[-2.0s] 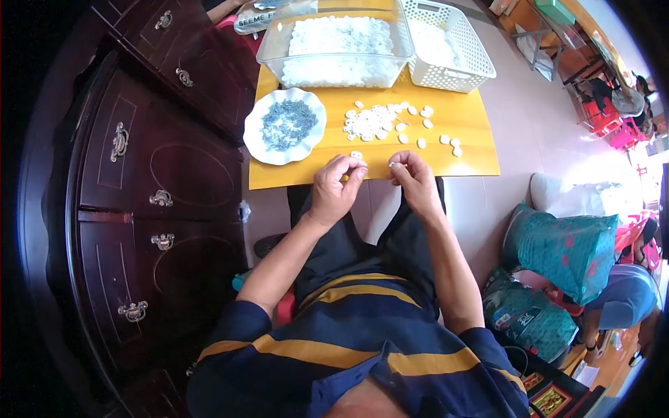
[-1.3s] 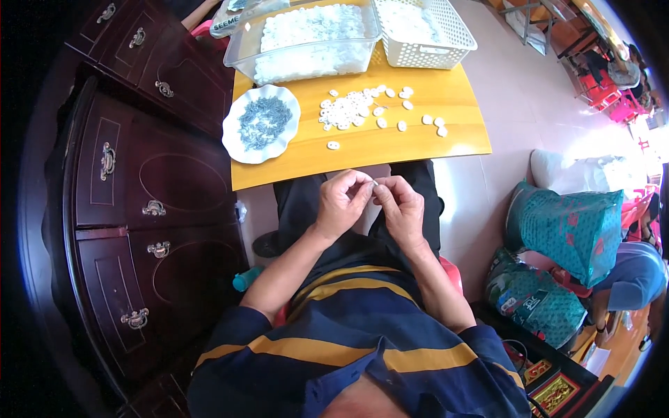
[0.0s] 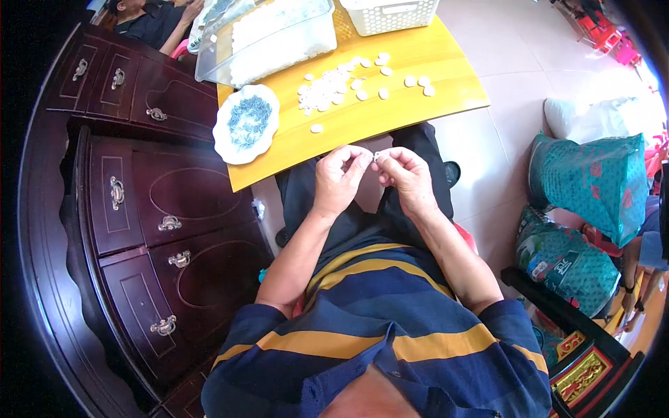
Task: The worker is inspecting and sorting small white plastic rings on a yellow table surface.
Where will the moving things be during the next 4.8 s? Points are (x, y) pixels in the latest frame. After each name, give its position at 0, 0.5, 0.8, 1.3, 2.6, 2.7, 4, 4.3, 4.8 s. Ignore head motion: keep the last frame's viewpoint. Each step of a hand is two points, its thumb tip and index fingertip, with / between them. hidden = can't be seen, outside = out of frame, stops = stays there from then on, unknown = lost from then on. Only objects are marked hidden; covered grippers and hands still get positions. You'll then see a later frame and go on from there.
white plastic ring piece with pin: (376, 156) (377, 157) (379, 155) (384, 156) (390, 149) (390, 149) (398, 146) (401, 142) (403, 147)
left hand: (367, 156)/(370, 156) (368, 156)/(371, 158) (371, 156)/(374, 155) (316, 128)/(310, 116) (363, 146)/(367, 143) (363, 146)/(367, 142) (369, 159)/(369, 149) (383, 165)/(383, 158) (416, 194)/(411, 192)
right hand: (382, 158)/(378, 160) (379, 158)/(376, 159) (382, 155)/(378, 158) (391, 153)/(386, 155) (397, 148)/(391, 150) (397, 147)/(391, 150) (405, 145)/(398, 146) (406, 144)/(401, 144) (409, 149)/(402, 150)

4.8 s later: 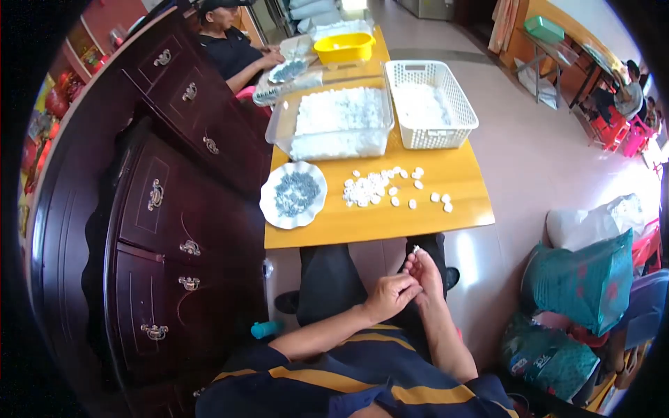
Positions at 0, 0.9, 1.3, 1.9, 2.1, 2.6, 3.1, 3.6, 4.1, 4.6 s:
white plastic ring piece with pin: (416, 249) (410, 255) (409, 246) (401, 256) (400, 255) (396, 257) (392, 259) (393, 258) stops
white plastic ring piece: hidden (411, 296) (385, 246) (389, 253) (392, 254) (392, 256) (390, 260) (392, 259) stops
left hand: (420, 288)/(416, 286) (410, 296)/(413, 290) (383, 254)/(386, 243) (387, 257)/(390, 245) (389, 260)/(392, 247) (391, 263)/(394, 250) (394, 268)/(397, 248) (392, 263)/(394, 251) (390, 260)/(391, 252) (394, 257)/(394, 246)
right hand: (420, 251)/(415, 251) (415, 253)/(409, 258) (410, 248)/(406, 250) (402, 255)/(397, 257) (401, 255)/(396, 257) (398, 258)/(394, 259) (396, 259)/(390, 260) (402, 255)/(394, 255) (398, 254)/(390, 257) (404, 250)/(395, 253)

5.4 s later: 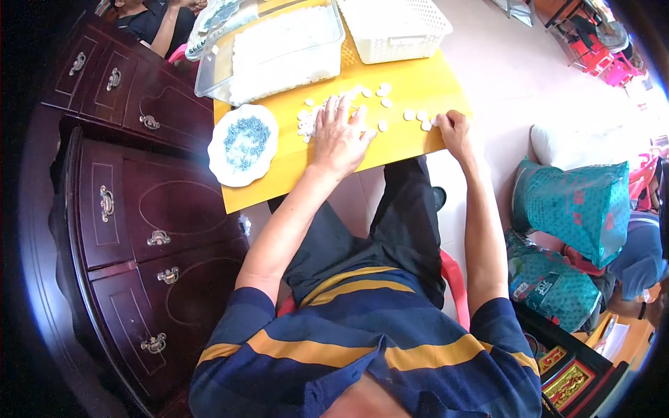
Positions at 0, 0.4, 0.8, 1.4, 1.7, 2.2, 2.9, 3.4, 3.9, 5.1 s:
left hand: (374, 132)/(363, 111) (370, 136)/(365, 119) (369, 134)/(372, 121) (381, 160)/(377, 144) (380, 168)/(375, 161) (379, 165)/(372, 163) (370, 183)/(366, 183) (361, 182)/(358, 181) (357, 186)/(352, 186) (346, 207)/(347, 213)
right hand: (442, 112)/(444, 121) (443, 122)/(444, 121) (401, 140)/(404, 137) (399, 132)/(401, 128) (393, 135)/(394, 132) (392, 154)/(393, 154) (376, 177)/(378, 185) (372, 176)/(374, 186) (365, 184)/(370, 185) (370, 110)/(375, 112)

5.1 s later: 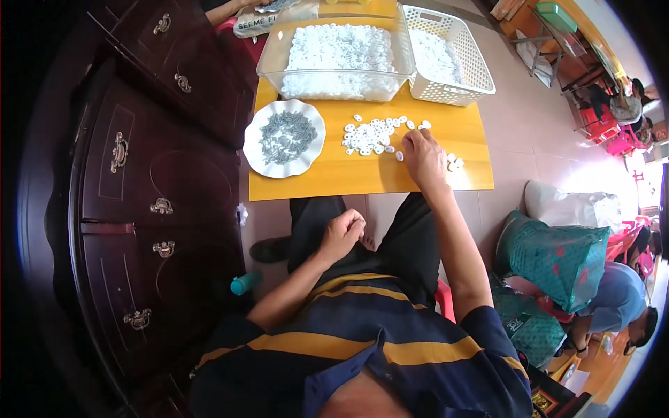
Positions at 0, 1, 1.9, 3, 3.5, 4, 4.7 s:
left hand: (362, 220)/(362, 226) (357, 214)/(358, 218) (357, 218)/(358, 222) (386, 210)/(385, 211) (385, 210)/(383, 210) (386, 210)/(384, 212) (387, 206)/(387, 207)
right hand: (407, 140)/(410, 143) (356, 161)/(352, 153) (352, 164)/(355, 163) (392, 214)/(392, 209) (392, 212)/(390, 207) (389, 213)/(388, 208) (395, 211)/(393, 207)

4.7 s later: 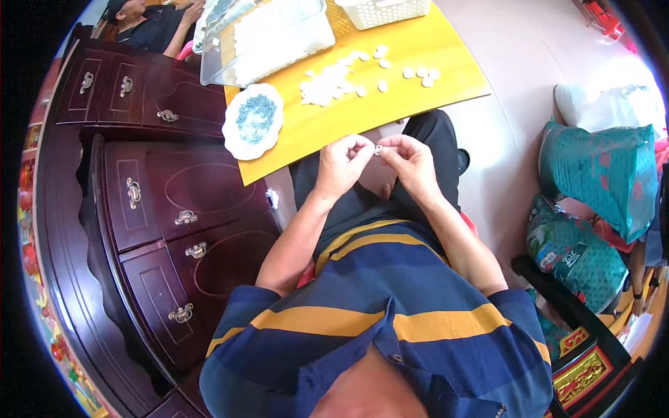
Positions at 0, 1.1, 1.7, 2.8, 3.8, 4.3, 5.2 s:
white plastic ring piece: (378, 149) (382, 145) (383, 142) (379, 149) (388, 138) (390, 136) (378, 159)
white plastic ring piece: (361, 91) (361, 91) (361, 91) (361, 91) (361, 91) (357, 91) (449, 101)
left hand: (369, 148)/(370, 149) (374, 145)/(376, 142) (370, 143)/(371, 138) (373, 146)/(373, 133) (358, 124)/(359, 113) (360, 97)/(355, 93) (425, 100)/(430, 87)
right hand: (381, 151)/(379, 147) (383, 146)/(382, 141) (386, 143)/(384, 139) (383, 149)/(382, 144) (392, 137)/(393, 134) (393, 134)/(395, 133) (383, 157)/(383, 154)

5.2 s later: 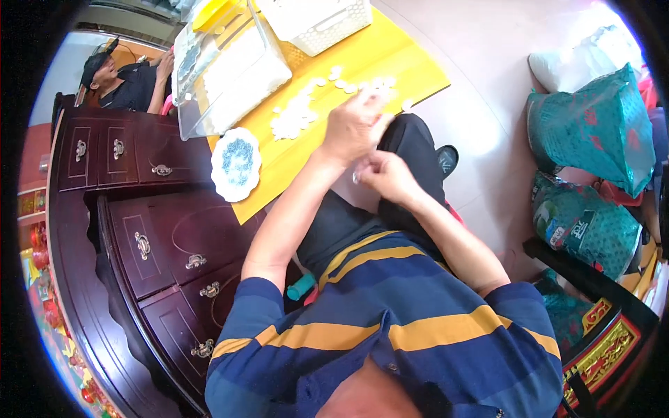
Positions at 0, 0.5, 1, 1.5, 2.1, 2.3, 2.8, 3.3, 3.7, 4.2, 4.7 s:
white plastic ring piece: (356, 177) (352, 192) (349, 189) (355, 172) (358, 163) (359, 163) (359, 164) (360, 162) (357, 167) stops
white plastic ring piece: (340, 105) (340, 105) (357, 87) (343, 125) (327, 176) (327, 175) (330, 177) (326, 171) (334, 168) stops
left hand: (384, 110)/(385, 96) (399, 109)/(400, 106) (355, 95)/(355, 88) (321, 133)/(323, 129) (343, 177)/(342, 168) (344, 175)/(342, 166) (343, 174)/(345, 165) (342, 170)/(343, 161) (345, 169)/(343, 160) (344, 169)/(342, 155) (346, 169)/(344, 155)
right hand: (360, 174)/(360, 171) (358, 186)/(359, 184) (354, 187)/(354, 187) (359, 173)/(358, 171) (362, 161)/(362, 160) (362, 161)/(362, 160) (363, 159)/(363, 159) (365, 158)/(365, 157) (361, 162)/(360, 162) stops

